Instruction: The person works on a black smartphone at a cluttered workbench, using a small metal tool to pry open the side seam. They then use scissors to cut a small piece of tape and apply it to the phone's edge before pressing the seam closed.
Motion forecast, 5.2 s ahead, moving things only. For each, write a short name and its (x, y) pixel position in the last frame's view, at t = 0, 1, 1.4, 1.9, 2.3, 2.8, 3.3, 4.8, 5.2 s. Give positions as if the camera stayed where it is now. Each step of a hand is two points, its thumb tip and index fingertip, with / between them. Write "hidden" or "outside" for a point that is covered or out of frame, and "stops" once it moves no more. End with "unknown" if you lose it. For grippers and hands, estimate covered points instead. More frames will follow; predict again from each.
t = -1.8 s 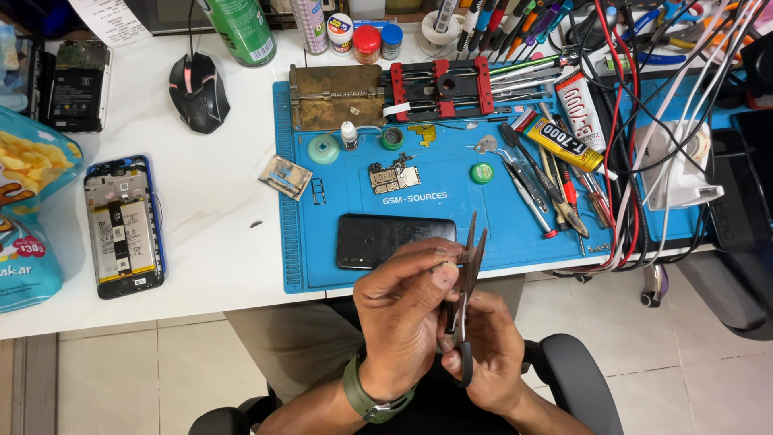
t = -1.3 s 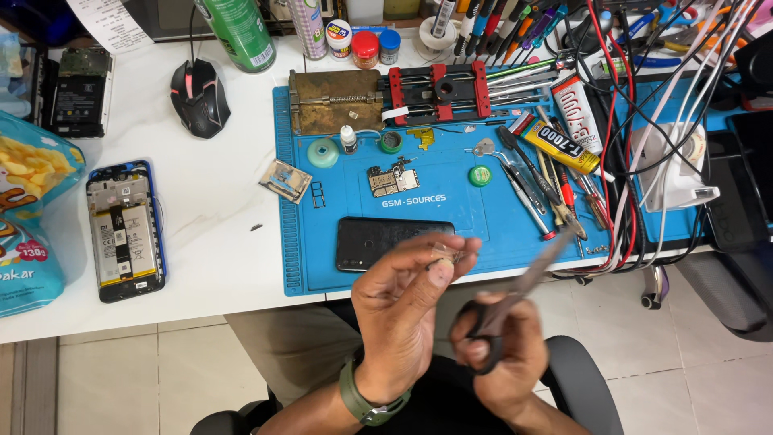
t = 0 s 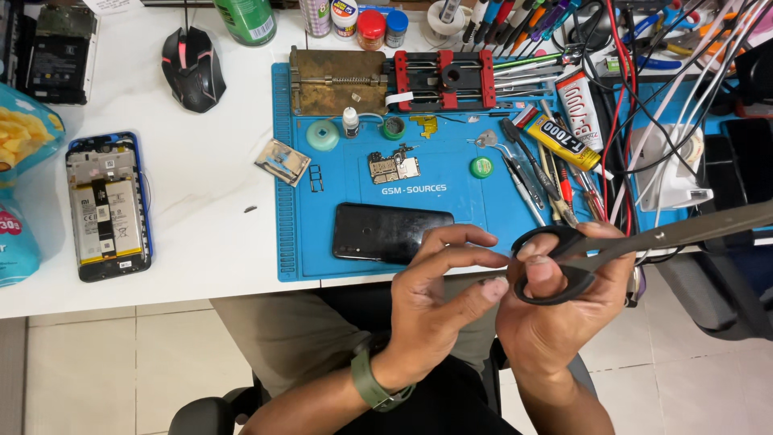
black-handled scissors: (622, 247) (608, 267) (673, 267) (669, 301) (547, 283) (502, 301) (497, 296) (527, 251) (517, 220)
small piece of clear tape: (512, 268) (483, 287) (524, 263) (522, 258) (511, 255) (500, 254) (494, 255) (480, 255) (440, 288)
left hand: (500, 282)/(499, 263) (465, 297)/(461, 245) (518, 278)/(516, 257) (513, 264)/(512, 256) (496, 269)/(493, 255) (485, 270)/(486, 257) (484, 269)/(481, 254) (472, 265)/(477, 255) (432, 308)/(434, 294)
right hand: (537, 255)/(587, 238) (502, 296)/(546, 263) (561, 260)/(614, 251) (560, 269)/(612, 271) (530, 349)/(509, 279) (495, 369)/(480, 301) (483, 365)/(484, 304) (504, 270)/(541, 233) (526, 249)/(527, 229)

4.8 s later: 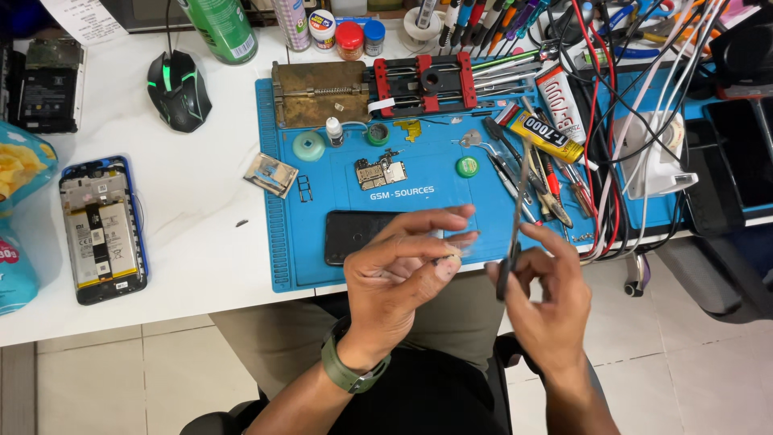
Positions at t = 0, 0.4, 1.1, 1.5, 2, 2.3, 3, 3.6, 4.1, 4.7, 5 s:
black smartphone: (373, 234) (373, 234) (373, 234) (373, 234) (379, 238) (377, 238) (360, 200) stops
black-handled scissors: (513, 245) (506, 216) (486, 208) stops
small piece of clear tape: (460, 253) (425, 287) (423, 277) (426, 271) (450, 271) (445, 255) (381, 206) (386, 203) (370, 202) stops
left hand: (454, 263)/(456, 252) (418, 308)/(420, 294) (409, 314)/(405, 295) (411, 315)/(410, 291) (365, 270)/(357, 206) (357, 272)/(355, 219) (349, 216)/(363, 213) (343, 217)/(361, 211) (352, 215)/(353, 213) (368, 214)/(354, 194) (367, 213)/(354, 195)
right hand: (494, 266)/(528, 227) (517, 244)/(517, 224) (434, 286)/(428, 263) (434, 286)/(439, 269) (463, 266)/(490, 252) (454, 250)/(479, 240) (393, 204)/(411, 195) (396, 200)/(414, 190) (379, 193)/(395, 185) stops

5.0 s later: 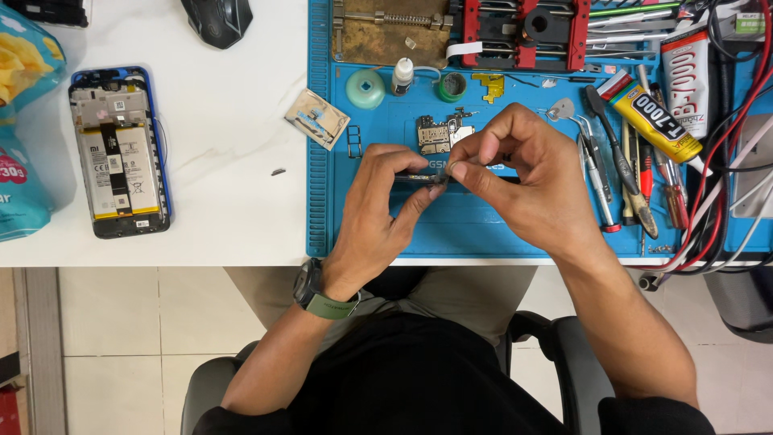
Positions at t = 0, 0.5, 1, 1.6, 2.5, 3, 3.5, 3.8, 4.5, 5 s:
left hand: (434, 188)/(424, 164) (438, 190)/(424, 166) (440, 190)/(425, 169) (438, 183)/(424, 172) (436, 186)/(423, 175) (444, 195)/(424, 176) (441, 199)/(425, 179) stops

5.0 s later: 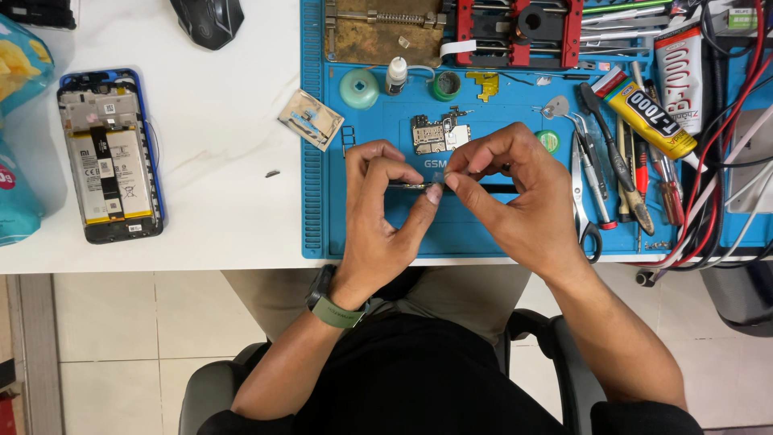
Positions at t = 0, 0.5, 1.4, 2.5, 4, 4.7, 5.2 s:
black smartphone: (446, 188) (446, 189) (448, 190) (459, 198) (446, 197) stops
black-handled scissors: (579, 209) (579, 209) (579, 209) (574, 209) (488, 206) (477, 204) (476, 203)
left hand: (433, 190)/(419, 183) (432, 196)/(417, 180) (436, 187)/(417, 180) (434, 192)/(415, 192) (437, 207)/(397, 150) stops
right hand: (451, 178)/(478, 169) (449, 178)/(476, 172) (452, 179)/(472, 171) (580, 235)/(597, 210) (551, 238)/(508, 200) (541, 234)/(501, 201) (540, 233)/(498, 200)

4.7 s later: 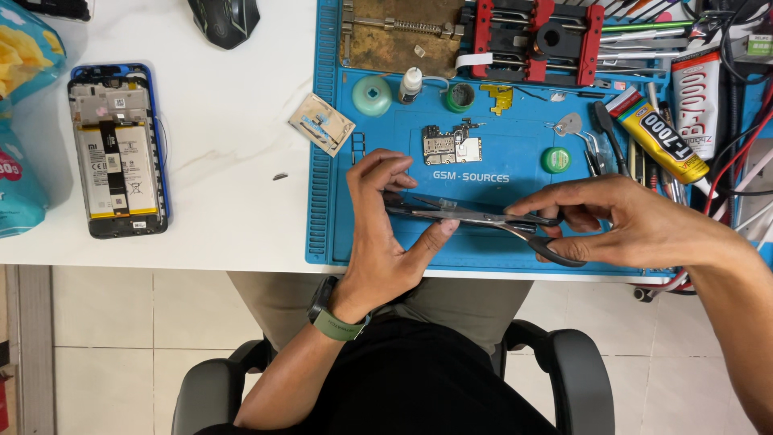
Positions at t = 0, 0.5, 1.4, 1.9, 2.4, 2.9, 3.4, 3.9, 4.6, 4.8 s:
black-handled scissors: (486, 219) (484, 218) (487, 220) (559, 160) (548, 191) stops
small piece of clear tape: (448, 207) (449, 206) (447, 206) (444, 215) (445, 212) (436, 214) stops
left hand: (450, 221)/(413, 163) (450, 221)/(412, 161) (451, 220)/(413, 162) (455, 224)/(417, 165) (451, 219)/(430, 205) stops
right hand: (548, 253)/(510, 217) (547, 251)/(507, 216) (548, 247)/(510, 214) (590, 211)/(578, 167) (548, 233)/(550, 215) (458, 228)/(446, 218) (466, 227)/(447, 213) (465, 225)/(445, 209) stops

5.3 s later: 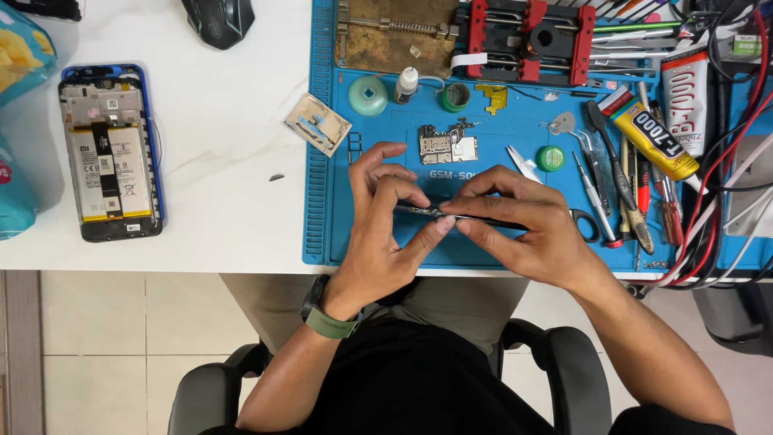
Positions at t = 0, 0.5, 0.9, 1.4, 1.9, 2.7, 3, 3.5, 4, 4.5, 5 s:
black smartphone: (460, 216) (460, 218) (449, 216) (455, 226) (492, 351) outside (513, 352) (442, 308) (451, 305) (455, 310) (477, 320)
left hand: (446, 218)/(427, 205) (444, 222)/(425, 210) (434, 222)/(426, 214) (448, 241)/(447, 233) (494, 374)/(472, 354) outside (527, 411)/(445, 246) (486, 331)/(476, 303) (495, 323)/(488, 307) (504, 330)/(494, 316) (512, 336)/(506, 306)
right hand: (461, 225)/(447, 203) (461, 232)/(451, 212) (462, 238)/(439, 213) (478, 248)/(466, 227) (534, 379)/(520, 368) outside (549, 390)/(557, 362) (478, 334)/(522, 314) (485, 332)/(521, 310) (489, 335)/(529, 310) (499, 359)/(555, 314)

